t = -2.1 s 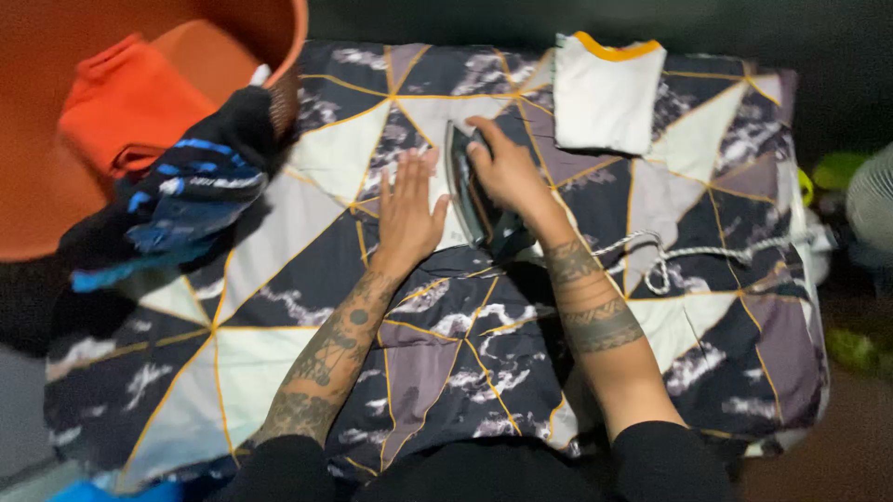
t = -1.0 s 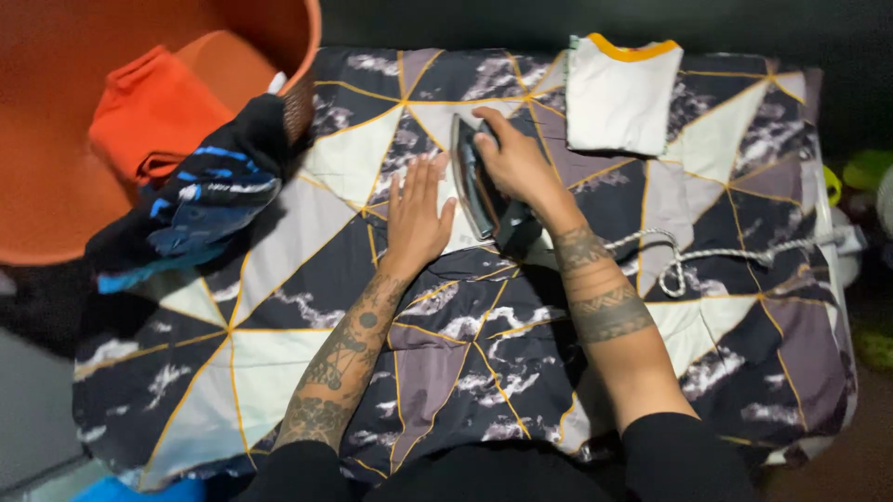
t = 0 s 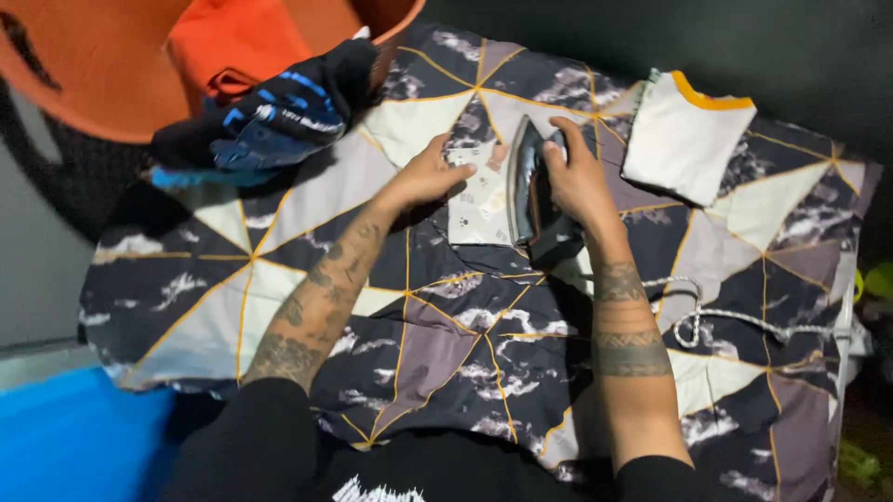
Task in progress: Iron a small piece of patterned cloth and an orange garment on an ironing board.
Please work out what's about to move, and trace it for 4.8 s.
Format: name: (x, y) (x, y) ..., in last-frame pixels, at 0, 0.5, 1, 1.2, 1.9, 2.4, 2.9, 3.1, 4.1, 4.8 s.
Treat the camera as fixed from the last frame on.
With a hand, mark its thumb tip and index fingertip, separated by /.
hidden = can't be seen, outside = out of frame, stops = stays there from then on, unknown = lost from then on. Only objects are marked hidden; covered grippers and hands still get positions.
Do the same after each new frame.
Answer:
grey corded clothes iron: (540, 192) (529, 206) (539, 222) (541, 235) (540, 225) (609, 266) (611, 264) (607, 255) (613, 253) (532, 196)
small white animal-print cloth with red trim: (480, 195) (477, 199) (481, 195) (483, 200) (478, 195) (508, 181) (513, 197) (503, 206) (514, 209) (491, 216)
left hand: (473, 169)/(460, 136) (464, 167)/(447, 154) (459, 171)/(447, 153) (459, 174)/(447, 156) (456, 170)/(447, 157) (522, 135)/(536, 119) (543, 138)/(533, 118) (541, 201)/(541, 158) (524, 185)/(522, 153) (476, 194)/(471, 158)
right hand: (548, 147)/(551, 122) (538, 166)/(541, 142) (545, 187)/(549, 162) (545, 198)/(549, 171) (543, 185)/(547, 159) (626, 225)/(636, 199) (622, 227)/(633, 203) (622, 223)/(631, 201) (628, 221)/(637, 197) (534, 155)/(535, 130)

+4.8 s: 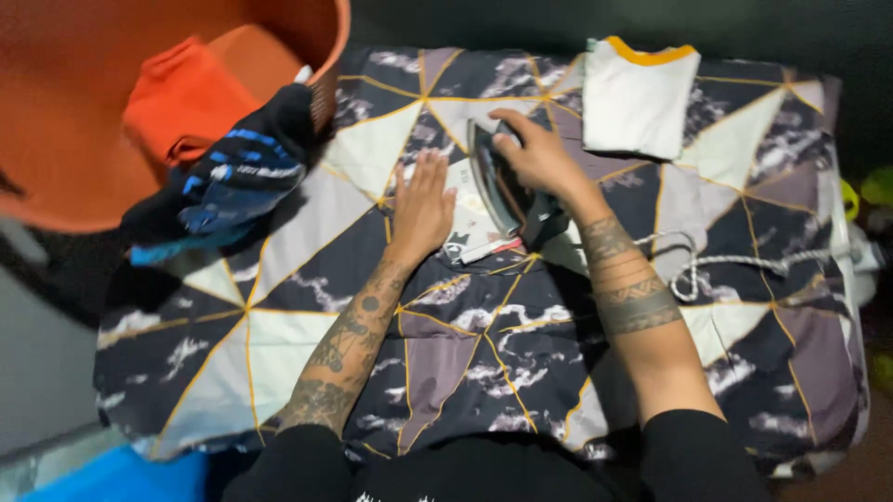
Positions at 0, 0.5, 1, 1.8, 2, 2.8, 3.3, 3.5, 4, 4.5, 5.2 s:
grey corded clothes iron: (505, 181) (533, 215) (510, 181) (526, 217) (517, 187) (529, 216) (509, 182) (508, 206) (513, 217) (504, 246) (518, 229)
small white animal-print cloth with red trim: (472, 209) (472, 210) (472, 210) (472, 210) (472, 210) (472, 210) (472, 206) (488, 196) (488, 206) (481, 211) (472, 209)
left hand: (453, 191)/(441, 157) (456, 189)/(444, 155) (453, 189)/(441, 154) (485, 249)/(466, 195) (489, 272)/(470, 208) (488, 267)/(472, 208) (437, 174)/(435, 156) (472, 129)/(463, 123) (500, 167)/(484, 146) (494, 171)/(476, 150) (442, 191)/(429, 165)
right hand: (498, 140)/(494, 116) (530, 183)/(528, 157) (504, 142)/(503, 119) (521, 181)/(519, 158) (512, 148)/(510, 125) (525, 183)/(521, 158) (502, 164)/(518, 149) (509, 209)/(503, 182) (490, 214)/(520, 207) (474, 263)/(494, 246) (488, 236)/(505, 207)

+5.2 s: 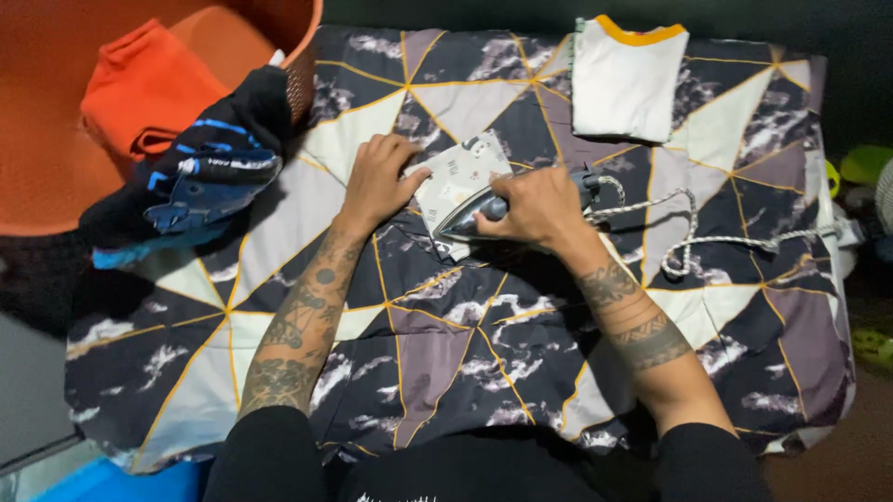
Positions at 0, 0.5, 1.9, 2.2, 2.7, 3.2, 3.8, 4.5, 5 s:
grey corded clothes iron: (508, 209) (498, 214) (505, 191) (487, 206) (489, 241) (607, 194) (601, 194) (605, 189) (596, 194)
small white animal-print cloth with red trim: (460, 191) (471, 181) (470, 195) (466, 189) (470, 192) (484, 190) (495, 183) (481, 167) (479, 166)
left hand: (428, 174)/(414, 147) (443, 178)/(420, 172) (428, 167)/(417, 144) (429, 167)/(420, 144) (426, 173)/(416, 146) (499, 251)/(515, 210) (495, 213)/(532, 189) (440, 143)/(436, 123) (521, 224)/(521, 178)
right hand: (477, 217)/(494, 188) (460, 237)/(489, 217) (483, 190)/(513, 173) (458, 208)/(485, 194) (464, 263)/(485, 245) (587, 152)/(614, 157) (579, 160)/(608, 163) (581, 156)/(610, 161) (592, 182)/(615, 170)

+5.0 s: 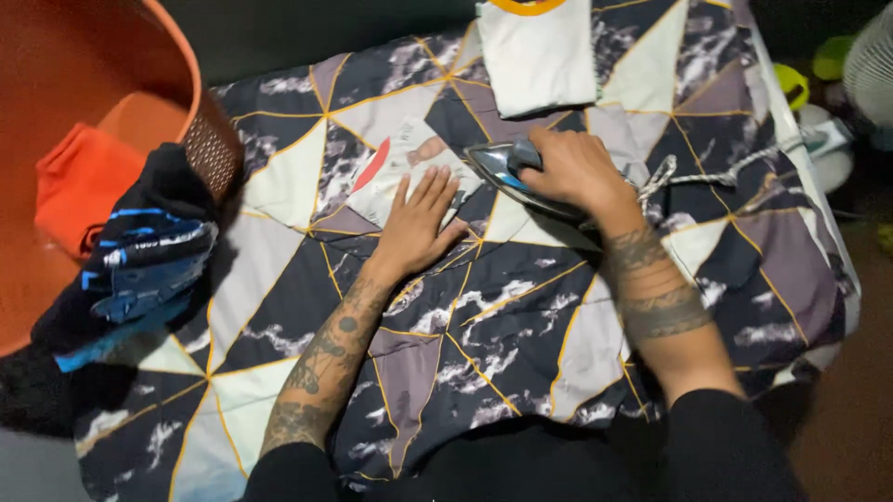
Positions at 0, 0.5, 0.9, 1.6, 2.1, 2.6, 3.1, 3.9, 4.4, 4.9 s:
grey corded clothes iron: (533, 177) (459, 173) (426, 172) (447, 193) (431, 173) (460, 202) (420, 161) (431, 197) (410, 156) (470, 203)
small white animal-print cloth with red trim: (409, 179) (417, 193) (411, 197) (411, 197) (411, 197) (408, 191) (398, 196) (395, 199) (393, 197) (404, 190)
left hand: (464, 226)/(454, 180) (400, 191)/(376, 161) (398, 192)/(371, 161) (417, 197)/(370, 160) (394, 182)/(367, 157) (375, 177)/(363, 168) (370, 178)/(359, 167) (367, 179)/(357, 169) (365, 175)/(353, 170) (376, 172)/(359, 173)
right hand: (524, 167)/(546, 148) (470, 172)/(482, 145) (413, 149)/(397, 112) (437, 171)/(426, 132) (418, 136)/(404, 97) (457, 179)/(441, 140) (402, 121)/(383, 83) (418, 167)/(406, 134) (381, 114)/(368, 84) (457, 188)/(473, 164)

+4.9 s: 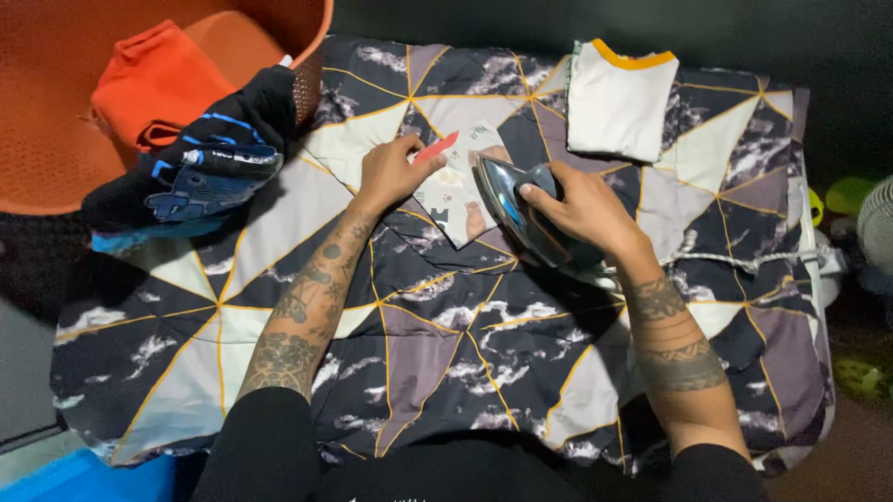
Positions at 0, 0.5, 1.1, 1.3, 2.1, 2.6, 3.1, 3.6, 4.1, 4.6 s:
grey corded clothes iron: (530, 211) (482, 192) (513, 179) (489, 191) (523, 176) (455, 214) (528, 185) (446, 234) (593, 193) (610, 193)
small white animal-print cloth with red trim: (458, 185) (458, 174) (468, 170) (463, 168) (460, 176) (457, 170) (460, 178) (462, 175) (471, 183) (465, 186)
left hand: (441, 160)/(421, 157) (433, 155)/(423, 154) (438, 166)/(407, 176) (438, 162)/(411, 170) (436, 169)/(410, 170) (436, 172)/(412, 170) (430, 162)/(409, 158) (429, 172)/(413, 153) (454, 153)/(438, 139) (457, 177)/(461, 149)
right hand: (525, 193)/(541, 177) (452, 200)/(473, 195) (488, 181)/(524, 168) (464, 202)/(494, 185) (500, 176)/(531, 167) (425, 237)/(448, 212) (507, 177)/(536, 168) (412, 248)/(435, 225) (566, 176)/(594, 174) (584, 168)/(610, 176)

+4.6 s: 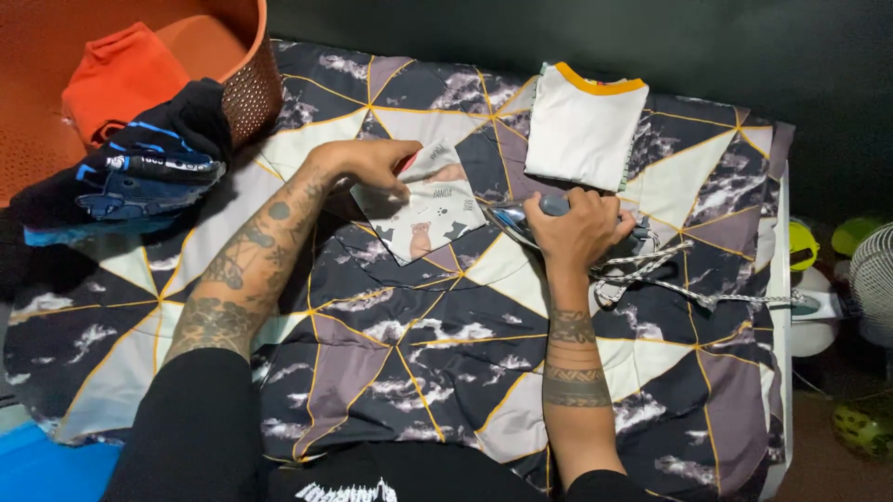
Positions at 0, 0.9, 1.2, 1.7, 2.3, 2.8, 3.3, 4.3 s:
grey corded clothes iron: (561, 226) (540, 224) (463, 209) (412, 165) (402, 179) (407, 201) (411, 174) (408, 181)
small white animal-print cloth with red trim: (423, 202) (392, 171) (376, 171) (372, 172) (365, 173) stops
left hand: (407, 195)/(418, 165) (372, 172)/(340, 126) (388, 186)/(379, 141) (356, 158)/(348, 132) (360, 166)/(366, 139) (377, 176)/(369, 137) (378, 176)/(368, 137) (257, 243)/(338, 197)
right hand: (535, 197)/(563, 207) (513, 213)/(551, 202) (480, 181)/(508, 164) (418, 124)/(439, 96) (394, 147)/(404, 118) (399, 155)/(411, 133) (397, 128)/(404, 103) (397, 139)/(403, 119)

